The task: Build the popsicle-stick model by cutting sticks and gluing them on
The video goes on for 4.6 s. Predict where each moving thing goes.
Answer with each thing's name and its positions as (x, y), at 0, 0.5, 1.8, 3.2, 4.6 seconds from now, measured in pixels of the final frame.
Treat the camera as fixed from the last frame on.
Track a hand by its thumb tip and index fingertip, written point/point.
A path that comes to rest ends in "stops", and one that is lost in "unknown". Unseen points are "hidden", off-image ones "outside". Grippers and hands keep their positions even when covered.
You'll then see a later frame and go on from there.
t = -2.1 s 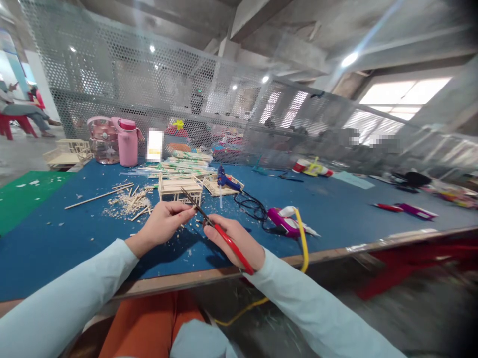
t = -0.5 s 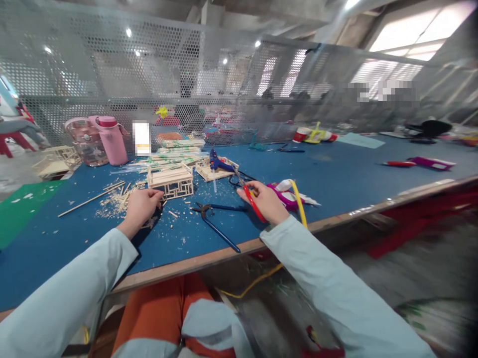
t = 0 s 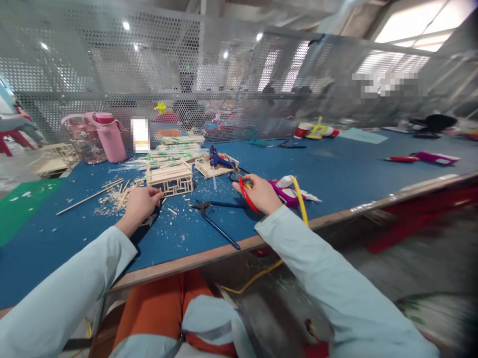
red and yellow handled scissors: (244, 190) (234, 185) (235, 191) (243, 194) (243, 194)
left hand: (162, 193)/(162, 197) (161, 193)/(161, 199) (161, 194)/(162, 200) (162, 194)/(163, 199) (143, 180)/(145, 182)
right hand: (233, 185)/(239, 182) (233, 184)/(238, 179) (237, 193)/(237, 191) (163, 189)/(164, 192) (163, 188)/(163, 190)

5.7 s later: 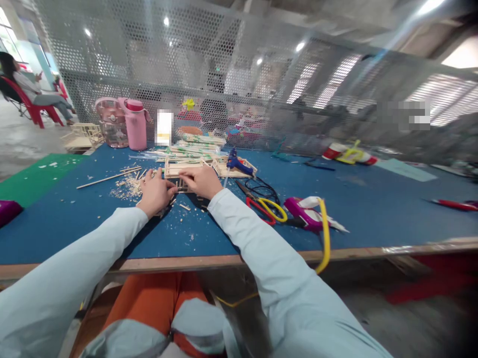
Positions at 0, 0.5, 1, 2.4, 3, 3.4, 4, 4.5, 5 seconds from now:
blue hot glue gun: (238, 164) (238, 164) (238, 164) hidden (254, 147) (201, 174) (197, 176) stops
right hand: (182, 176)/(178, 176) (194, 168)/(189, 166) (200, 162)/(196, 163) unknown

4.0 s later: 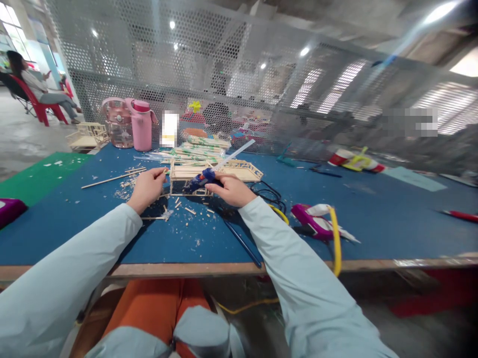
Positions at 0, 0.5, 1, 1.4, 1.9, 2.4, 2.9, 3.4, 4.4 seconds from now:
blue hot glue gun: (203, 180) (203, 181) (202, 180) (202, 179) (202, 177) (202, 178) (210, 174) (221, 166) (221, 166)
short wooden stick piece: (166, 172) (168, 171) (173, 173) (173, 172) (174, 172) (173, 172) (177, 178) hidden hidden
left hand: (166, 173)/(169, 175) (167, 171)/(166, 173) (173, 174)/(173, 173) (173, 173)/(173, 172) (173, 173)/(172, 173) (173, 174)/(173, 173) (176, 178)/(176, 177) (179, 186)/(179, 187) (179, 187)/(177, 189)
right hand: (205, 185)/(200, 178) (204, 185)/(199, 180) (203, 185)/(199, 180) (205, 184)/(200, 179) (204, 183)/(201, 176) (204, 183)/(201, 176) (212, 179)/(209, 178) (221, 170)/(224, 174) (222, 170)/(222, 173)

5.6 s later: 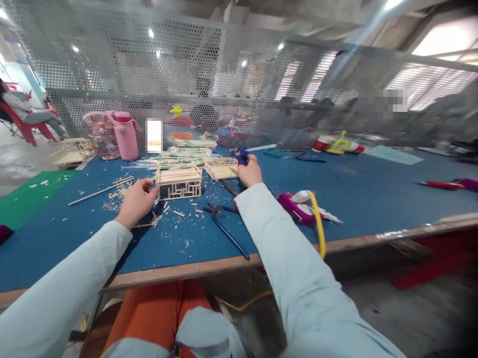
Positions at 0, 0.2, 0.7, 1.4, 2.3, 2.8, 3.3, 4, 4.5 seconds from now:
wooden stick model with lattice sides: (179, 181) (179, 181) (179, 181) (182, 172) (183, 184) (180, 186) (173, 175) (183, 179) (182, 181)
left hand: (158, 187)/(154, 187) (158, 189)/(157, 189) (160, 191)/(157, 184) (152, 158)/(153, 156) (175, 191)/(174, 198) (173, 189)/(170, 187) (171, 182)/(168, 190) (147, 183)/(140, 189) (138, 182)/(138, 179)

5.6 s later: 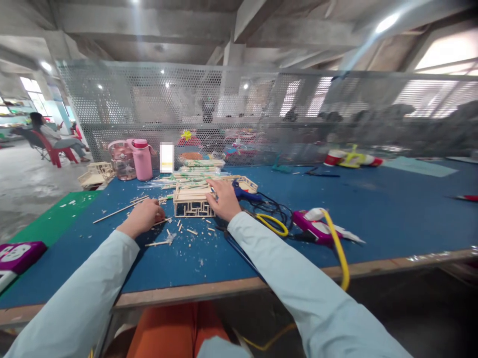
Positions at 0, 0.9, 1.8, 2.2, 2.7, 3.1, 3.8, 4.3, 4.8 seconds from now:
left hand: (161, 215)/(164, 218) (161, 219)/(160, 221) (176, 207)/(173, 205) (175, 205)/(170, 207) (169, 203)/(167, 199) (179, 211)/(179, 217) stops
right hand: (207, 194)/(204, 181) (207, 195)/(203, 185) (203, 196)/(200, 195) (201, 196)/(196, 188) (191, 229)/(187, 231) (185, 208)/(182, 208) (194, 196)/(192, 194) (190, 201)/(187, 200) (190, 203)/(188, 205)

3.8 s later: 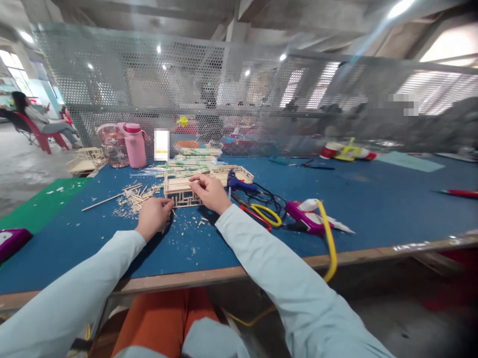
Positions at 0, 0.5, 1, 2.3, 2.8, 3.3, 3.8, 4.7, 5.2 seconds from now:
thin wooden stick piece: hidden hidden hidden hidden (145, 180) (171, 194) (176, 193) (177, 192) (172, 192)
left hand: (172, 201)/(174, 205) (172, 201)/(173, 206) (174, 202)/(175, 205) (146, 190)/(145, 192) (150, 183)/(148, 185) (169, 197)/(168, 199) (171, 197)/(172, 203) stops
right hand: (189, 184)/(187, 182) (185, 189)/(182, 188) (185, 191)/(183, 193) (182, 200)/(181, 204) (182, 200)/(181, 204) (184, 198)/(182, 201) (182, 199)/(181, 203) (182, 199)/(181, 202) (250, 213)/(254, 213)

